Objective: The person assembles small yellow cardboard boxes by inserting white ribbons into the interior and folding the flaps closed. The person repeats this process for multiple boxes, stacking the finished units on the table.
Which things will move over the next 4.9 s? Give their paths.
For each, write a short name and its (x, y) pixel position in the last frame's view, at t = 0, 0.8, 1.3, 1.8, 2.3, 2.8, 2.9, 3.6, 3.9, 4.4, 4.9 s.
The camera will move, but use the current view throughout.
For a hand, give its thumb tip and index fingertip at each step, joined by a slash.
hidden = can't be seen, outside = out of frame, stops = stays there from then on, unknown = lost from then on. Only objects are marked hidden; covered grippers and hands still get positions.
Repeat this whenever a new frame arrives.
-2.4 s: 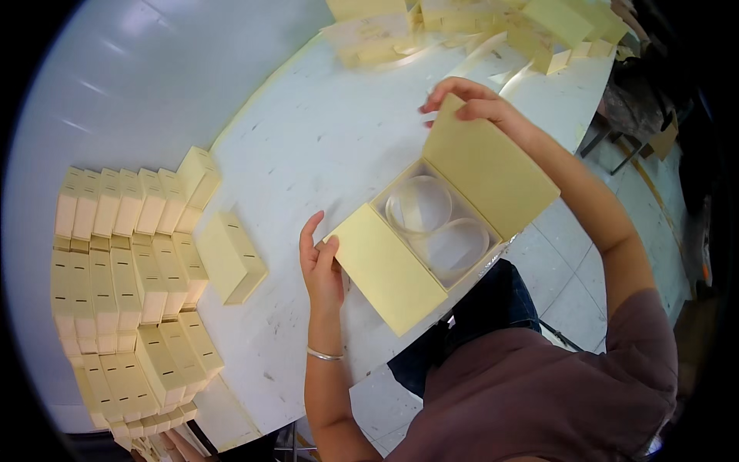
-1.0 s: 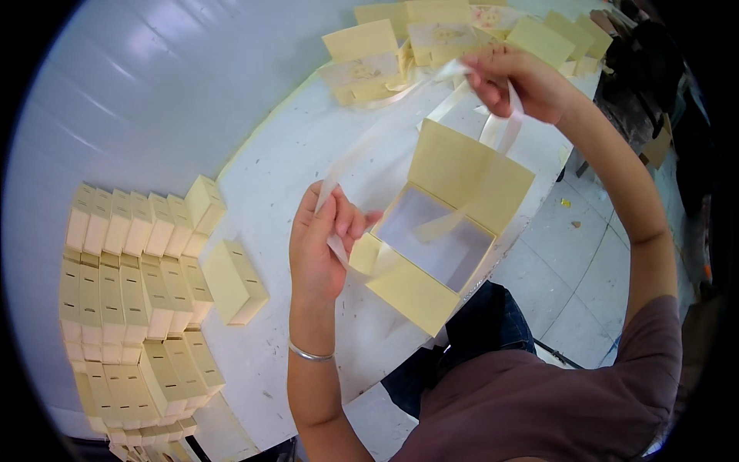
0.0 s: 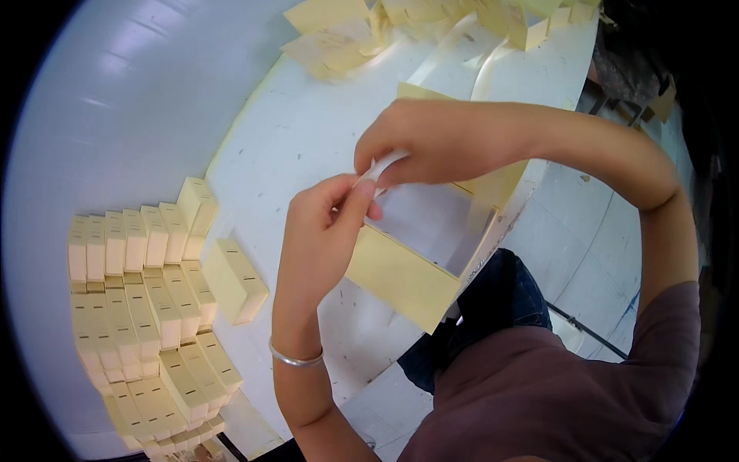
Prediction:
yellow cardboard gift box: (425, 225) (420, 227) (426, 222) (431, 215) (431, 215) (431, 215) (431, 215) (431, 215) (412, 225) (411, 228) (417, 210)
white satin ribbon: (387, 164) (483, 127) (482, 129) (410, 174) (404, 133) (404, 133) (436, 89) (435, 84) (442, 126) (434, 127) (490, 114)
left hand: (365, 186)/(373, 197) (374, 277)/(367, 271) (382, 266)/(375, 262) (318, 330)/(315, 333) (339, 319)/(331, 311) (345, 330)/(343, 326) (350, 326)/(348, 322) (429, 346)/(342, 301) (417, 328)/(401, 311) (418, 308)/(407, 294) (354, 314)/(297, 289)
right hand: (384, 181)/(380, 173) (402, 220)/(397, 225) (396, 235)/(394, 237) (434, 141)/(436, 143) (460, 122)/(429, 117) (545, 138)/(547, 126) (546, 142)/(551, 134) (452, 217)/(451, 219) (468, 245)/(465, 245) (458, 260)/(455, 260) (465, 283)/(456, 260)

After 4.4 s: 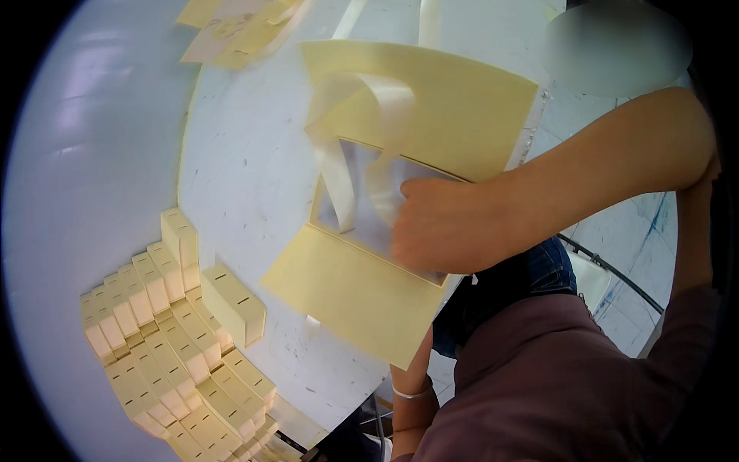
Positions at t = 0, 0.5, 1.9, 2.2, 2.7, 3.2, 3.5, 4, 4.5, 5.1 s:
yellow cardboard gift box: (387, 208) (357, 230) outside stops
white satin ribbon: (369, 87) (447, 43) stops
yellow cardboard gift box: (233, 305) (233, 305) (229, 299) (305, 272) (366, 220) (344, 243) (341, 278) (338, 272) (360, 270) (360, 270)
white satin ribbon: hidden hidden hidden hidden hidden hidden hidden (378, 208) (349, 191) hidden
left hand: (416, 297)/(401, 284) (345, 326)/(281, 315) (236, 296)/(222, 297) (305, 292)/(299, 259) (344, 159)/(297, 134) (314, 154)/(310, 140) (254, 240)/(272, 204) (292, 271)/(286, 234) (260, 274)/(242, 240) (175, 233)/(220, 219)
right hand: (445, 250)/(441, 251) (451, 298)/(432, 278) (492, 61)/(478, 19) (393, 289)/(348, 208) (334, 124)/(319, 108) (333, 143)/(318, 132) (323, 190)/(316, 179) (349, 76)/(324, 72) (391, 213)/(399, 195) unknown

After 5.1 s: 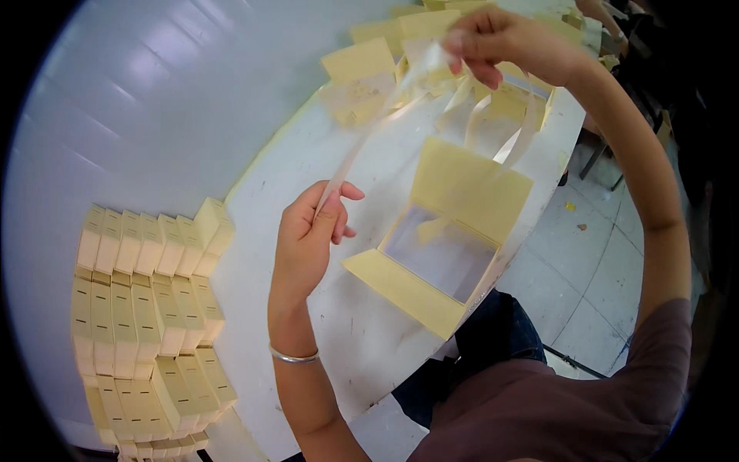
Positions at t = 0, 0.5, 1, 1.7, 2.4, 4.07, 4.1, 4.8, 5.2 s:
yellow cardboard gift box: (439, 248) (439, 248) (429, 258) (439, 245) (439, 245) (425, 265) (426, 266) (430, 263) (441, 239)
white satin ribbon: (430, 58) (400, 234) (481, 155) (456, 184) (440, 221) (419, 228) (418, 229) (428, 227) (430, 220)
left hand: (334, 186)/(358, 197) (358, 231)/(363, 243) (375, 310)/(372, 301) (337, 314)/(333, 315) (310, 339)/(299, 324) (436, 338)/(424, 330) (435, 340)/(423, 331) (434, 332)/(422, 322) (368, 335)/(330, 308)
right hand: (458, 60)/(450, 67) (419, 220)/(418, 220) (420, 248)/(419, 252) (413, 250)/(411, 247) (432, 203)/(422, 203) (455, 280)/(452, 280) (457, 279)/(453, 280) (468, 280)/(462, 282) (488, 307)/(481, 277)

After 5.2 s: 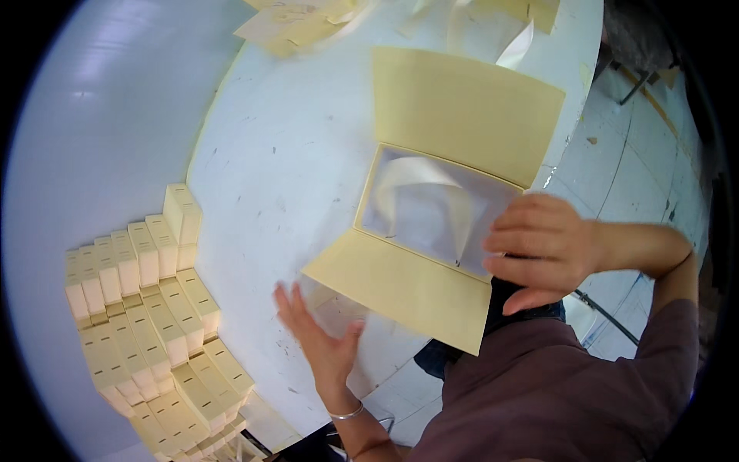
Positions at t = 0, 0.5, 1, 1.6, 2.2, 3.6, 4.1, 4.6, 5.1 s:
yellow cardboard gift box: (436, 210) (438, 200) outside outside stops
white satin ribbon: (418, 173) (397, 211) (470, 84) (455, 76) stops
yellow cardboard gift box: (196, 401) (196, 401) (196, 401) (196, 401) (196, 401) (246, 368) (276, 356) (222, 324) (283, 287)
yellow cardboard gift box: (215, 388) (215, 388) (215, 388) (215, 388) (215, 388) (289, 360) (331, 361) (246, 321) (246, 321)
left hand: (363, 313)/(314, 287) (451, 299)/(446, 283) (452, 133)/(449, 120) outside (216, 429)/(221, 419) (287, 392)/(278, 366) (293, 381)/(264, 344) (214, 346)/(222, 334) (314, 315)/(354, 288)
right hand: (506, 300)/(497, 261) (472, 272)/(470, 260) (509, 41)/(512, 36) (482, 89)/(464, 60) (261, 349)/(257, 328) (266, 330)/(264, 316) (356, 323)/(318, 267) (308, 372)/(268, 347) (298, 236)/(312, 192)

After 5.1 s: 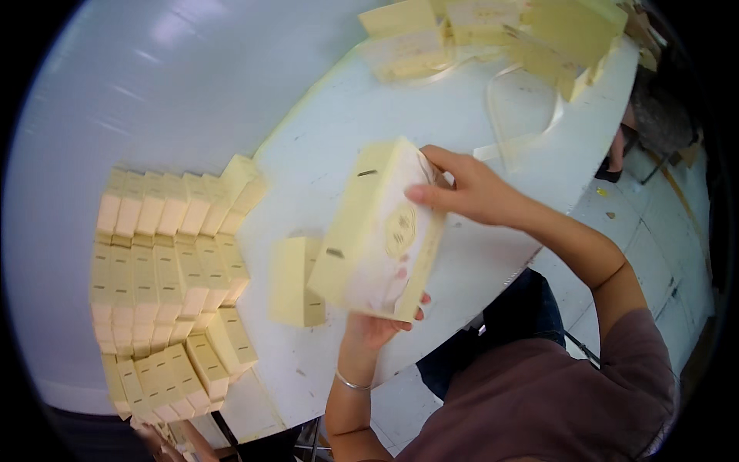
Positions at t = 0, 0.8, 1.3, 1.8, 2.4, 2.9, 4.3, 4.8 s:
yellow cardboard gift box: (379, 231) (423, 261) (430, 270) (459, 244) (467, 248) (467, 248) (466, 244) (460, 249)
white satin ribbon: hidden hidden hidden (458, 243) (461, 242) (455, 218) (464, 273) (462, 269)
left hand: (377, 277)/(413, 266) (429, 294)/(415, 246) (405, 307)/(403, 284) (415, 307)/(413, 285) (405, 283)/(337, 243) (432, 226)/(432, 222) (396, 290)/(381, 274) (396, 299)/(390, 287)
right hand: (407, 194)/(409, 177) (433, 257)/(432, 202) (389, 242)/(399, 227) (485, 145)/(466, 117) (439, 205)/(449, 198) (458, 216)/(425, 181) (441, 248)/(429, 249) (419, 250)/(421, 253)

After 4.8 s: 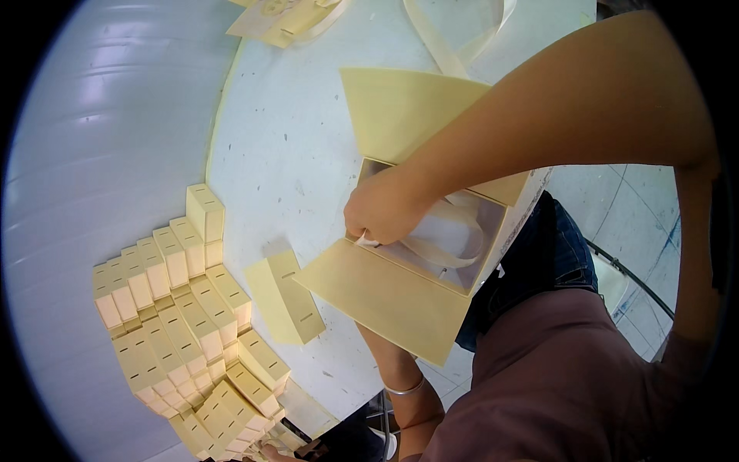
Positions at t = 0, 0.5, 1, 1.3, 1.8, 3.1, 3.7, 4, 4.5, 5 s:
yellow cardboard gift box: (427, 225) (425, 224) (426, 224) (422, 221) (422, 221) (420, 225) (387, 244) (438, 163) outside outside
yellow cardboard gift box: (285, 298) (285, 298) (285, 298) (285, 298) (285, 298) (285, 298) (285, 298) (285, 298) (281, 280) (289, 275)
white satin ribbon: (445, 237) (455, 240) (451, 234) (428, 216) (404, 222) (407, 222) (408, 237) (408, 216) (454, 66) (454, 66)
left hand: (377, 298)/(370, 281) (381, 288)/(374, 273) (392, 250)/(383, 237) (334, 345)/(334, 342) (323, 376)/(317, 374) (458, 303)/(435, 284) (394, 314)/(343, 302) (392, 275)/(385, 276) (291, 282)/(242, 287) (299, 311)/(276, 301)
right hand: (383, 236)/(388, 236) (399, 223)/(398, 219) (389, 242)/(395, 234) (341, 193)/(351, 179) (469, 223)/(463, 224) (466, 258)/(467, 257) (462, 308)/(457, 284) (492, 235)/(507, 215) outside (389, 239)/(343, 207)

